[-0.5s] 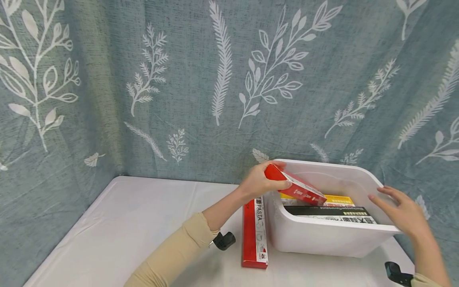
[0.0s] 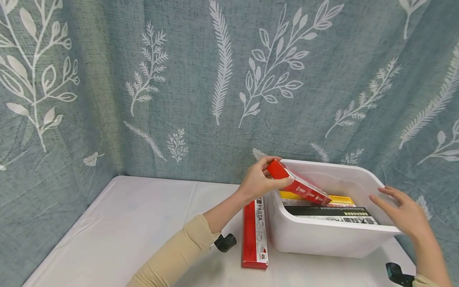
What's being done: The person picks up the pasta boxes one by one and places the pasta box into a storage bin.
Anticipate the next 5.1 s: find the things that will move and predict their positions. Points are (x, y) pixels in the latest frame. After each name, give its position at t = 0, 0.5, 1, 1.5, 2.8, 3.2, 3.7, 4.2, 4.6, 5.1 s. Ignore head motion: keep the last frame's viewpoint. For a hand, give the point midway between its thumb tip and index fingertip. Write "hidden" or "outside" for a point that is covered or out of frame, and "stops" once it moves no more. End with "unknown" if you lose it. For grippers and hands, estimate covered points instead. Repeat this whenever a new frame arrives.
red and white pasta box: (301, 184) (317, 187) (319, 195) stops
left hand: (275, 168) (287, 173) (286, 171) (259, 182) (251, 233) (247, 236) (247, 236) (244, 237) (240, 237) (235, 232)

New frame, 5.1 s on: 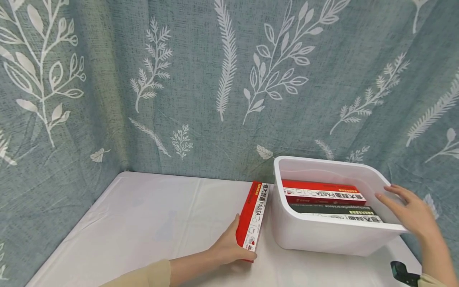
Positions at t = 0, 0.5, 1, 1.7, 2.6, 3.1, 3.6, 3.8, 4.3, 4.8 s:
red and white pasta box: (252, 217) (249, 218) (245, 218) (240, 206) (267, 194) (294, 204) (304, 202) (306, 201) (320, 203) hidden
left hand: (239, 229) (233, 229) (227, 230) (221, 221) (237, 203) (255, 193) (266, 183) (270, 181) (280, 182) unknown

